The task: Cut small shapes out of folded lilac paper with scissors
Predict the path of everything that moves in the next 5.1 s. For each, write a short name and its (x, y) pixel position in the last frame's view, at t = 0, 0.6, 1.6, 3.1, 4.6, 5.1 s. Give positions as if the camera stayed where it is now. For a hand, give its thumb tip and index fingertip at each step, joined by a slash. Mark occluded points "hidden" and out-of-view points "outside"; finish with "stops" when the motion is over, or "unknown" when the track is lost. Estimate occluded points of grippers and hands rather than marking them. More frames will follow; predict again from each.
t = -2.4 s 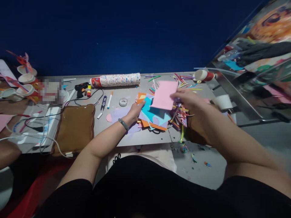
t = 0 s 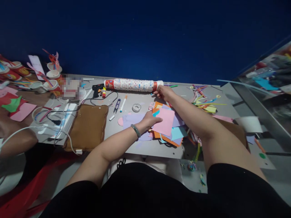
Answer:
stack of coloured paper: (167, 126) (169, 125) (151, 103) (155, 104) (157, 105) (158, 106)
small pink paper sheet: (164, 122) (164, 122) (150, 102) (153, 102) (155, 104) (156, 105)
pile of coloured straws: (196, 118) (196, 118) (194, 127) (193, 125) (192, 126) (197, 128)
left hand: (164, 121)/(161, 115) (163, 120)/(161, 115) (149, 100)/(144, 98) (152, 101)/(145, 101) (155, 102)/(148, 100) (156, 103)/(149, 101)
right hand: (156, 86)/(155, 88) (157, 86)/(158, 83) (173, 108)/(174, 106) (187, 92)/(193, 93) (190, 92)/(187, 87) unknown

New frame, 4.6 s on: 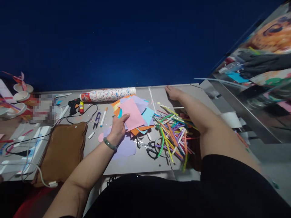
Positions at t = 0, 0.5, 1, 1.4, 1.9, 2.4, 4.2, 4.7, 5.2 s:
stack of coloured paper: (135, 114) (135, 116) (135, 117) (138, 119) (147, 127) (154, 135) (139, 117) (138, 115) (118, 108)
small pink paper sheet: (132, 114) (133, 115) (134, 115) (136, 117) (140, 124) (144, 133) (132, 116) (132, 113) (114, 115)
white paper cup: (231, 120) (231, 120) (227, 119) (238, 110) (176, 99) (166, 100) hidden hidden hidden
pile of coloured straws: (174, 131) (175, 136) (178, 143) stops
brown cushion pouch: (196, 148) (196, 148) (196, 148) (196, 148) (196, 148) (196, 148) (207, 145) (213, 156) (231, 190)
left hand: (131, 113)/(126, 110) (132, 114)/(127, 111) (133, 116)/(127, 113) (134, 117)/(130, 115) (139, 125)/(137, 115) (143, 132)/(144, 120) (132, 117)/(128, 114) (131, 114)/(127, 113) unknown

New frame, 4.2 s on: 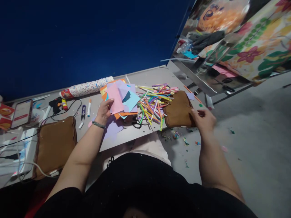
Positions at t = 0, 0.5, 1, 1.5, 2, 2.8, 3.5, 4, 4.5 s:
stack of coloured paper: (121, 99) (119, 97) (99, 91) (72, 85) (126, 88) hidden (141, 113) (140, 112) (139, 109)
small pink paper sheet: (115, 99) (113, 96) (97, 99) (78, 103) (120, 94) hidden hidden hidden hidden
brown cushion pouch: (179, 110) (176, 113) (171, 121) (106, 137) (115, 136) stops
lilac paper sheets: hidden hidden hidden (182, 121) (181, 115) (138, 110) (142, 113) (141, 112) (139, 109)
lilac paper sheet: hidden hidden hidden hidden hidden (180, 113) (179, 111) (178, 106) (183, 100)
large pink paper sheet: hidden hidden hidden (177, 97) (177, 97) (177, 97) (177, 97) (175, 94) (174, 89)

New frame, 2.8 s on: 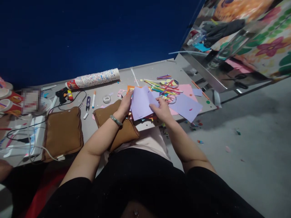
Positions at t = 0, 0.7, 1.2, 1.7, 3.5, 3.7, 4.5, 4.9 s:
stack of coloured paper: hidden (145, 106) (144, 105) (143, 103) (116, 81) (115, 82) (116, 81) (119, 81)
lilac paper sheet: (186, 107) (185, 107) (185, 101) (191, 95) (117, 77) (117, 79) (117, 78) (120, 80)
large pink paper sheet: (186, 91) (186, 91) (182, 89) (182, 83) (105, 72) (105, 74) (105, 74) (107, 72)
black-handled scissors: (140, 115) (140, 115) (140, 115) (140, 115) (140, 115) (140, 115) (155, 111) (155, 112)
right hand: (150, 104)/(153, 102) (189, 106)/(197, 103) (184, 96)/(192, 87) (190, 87)/(193, 85) (137, 113)/(138, 101) (145, 108)/(145, 101) (158, 100)/(159, 97) (144, 87)/(146, 79)

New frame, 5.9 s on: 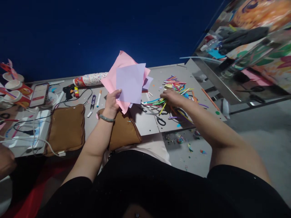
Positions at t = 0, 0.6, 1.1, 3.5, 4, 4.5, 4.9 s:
pile of coloured straws: (177, 98) (182, 101) stops
lilac paper sheet: (130, 84) (130, 84) hidden (157, 73) (152, 80) stops
large pink paper sheet: (116, 73) (117, 71) hidden (153, 63) (147, 73) stops
right hand: (165, 100)/(161, 100) (179, 105)/(172, 100) (169, 88)/(168, 79) (157, 77)/(161, 72) (154, 76)/(165, 69) (146, 96)/(148, 93) (153, 101)/(153, 99)

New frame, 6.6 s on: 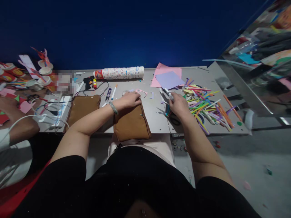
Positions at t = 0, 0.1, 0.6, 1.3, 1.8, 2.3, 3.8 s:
brown cushion pouch: (131, 121) (131, 121) (131, 121) (132, 122) (131, 122) (130, 126) (128, 132)
white marker: (168, 93) (168, 94) (150, 103) (151, 107) stops
black and white pen: (165, 93) (164, 93) (147, 105) (143, 112) stops
pink paper scrap: (142, 93) (142, 93) (142, 93) (137, 94) (161, 129) hidden hidden
left hand: (140, 101)/(139, 99) (141, 100)/(139, 98) (143, 128)/(144, 114) (137, 107)/(133, 102) (137, 105)/(128, 106) (137, 117)/(122, 119) (139, 136)/(123, 138)
right hand: (170, 100)/(170, 93) (170, 100)/(170, 94) (152, 110)/(151, 102) (140, 95)/(141, 95) (173, 125)/(178, 126) (165, 113)/(165, 110) (170, 111)/(169, 108)

